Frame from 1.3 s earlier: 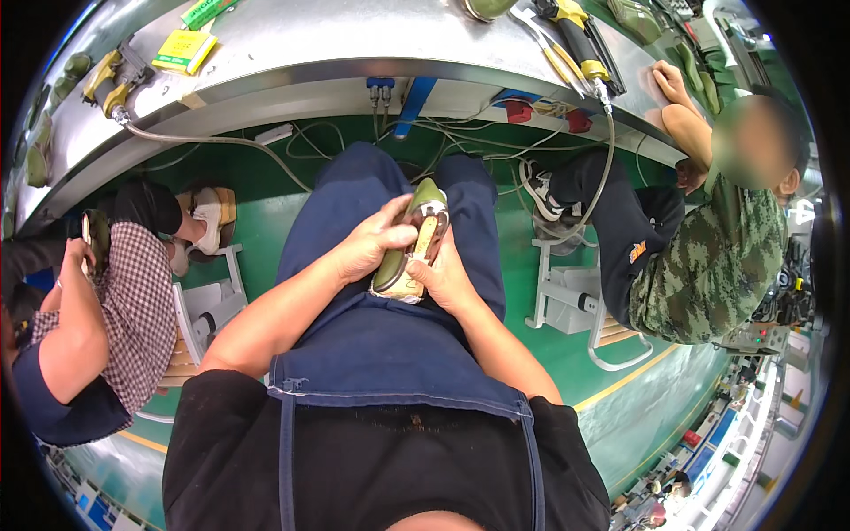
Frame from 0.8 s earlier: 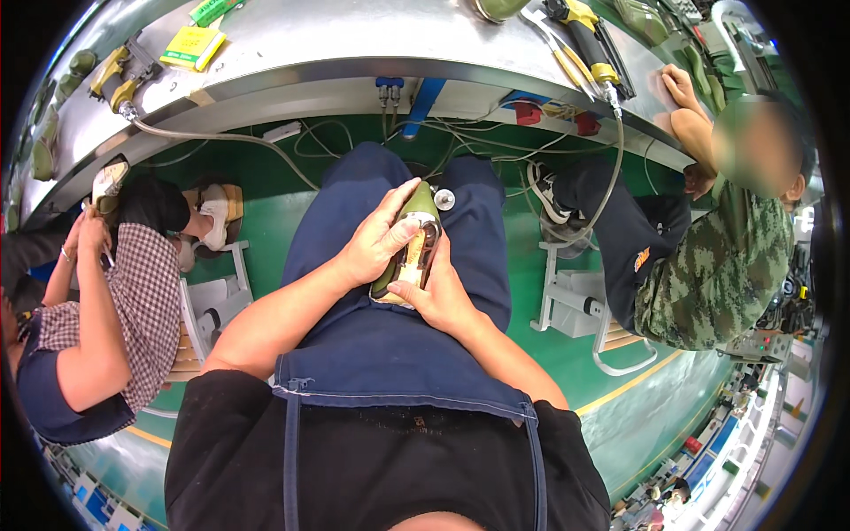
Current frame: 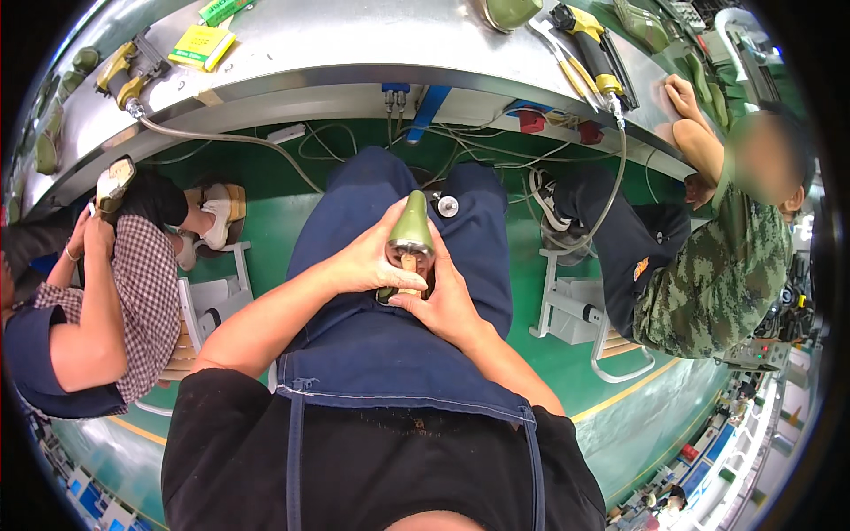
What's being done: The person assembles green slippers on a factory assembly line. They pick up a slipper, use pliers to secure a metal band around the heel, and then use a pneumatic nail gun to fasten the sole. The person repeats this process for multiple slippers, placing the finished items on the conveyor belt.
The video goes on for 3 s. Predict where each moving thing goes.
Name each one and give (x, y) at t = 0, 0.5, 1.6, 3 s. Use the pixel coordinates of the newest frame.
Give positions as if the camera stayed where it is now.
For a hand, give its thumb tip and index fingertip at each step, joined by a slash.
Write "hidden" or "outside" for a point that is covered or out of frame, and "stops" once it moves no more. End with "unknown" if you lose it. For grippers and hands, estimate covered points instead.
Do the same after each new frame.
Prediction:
green slipper on a shoe last: (409, 244) (430, 211) (584, 66) outside
green slipper on a shoe last: (507, 12) (507, 12) (507, 12) outside
left hand: (423, 281)/(419, 193) (449, 208)/(460, 141) (588, 103)/(642, 100) outside
right hand: (394, 299)/(432, 221) (437, 285)/(460, 266) (609, 134)/(605, 95) outside

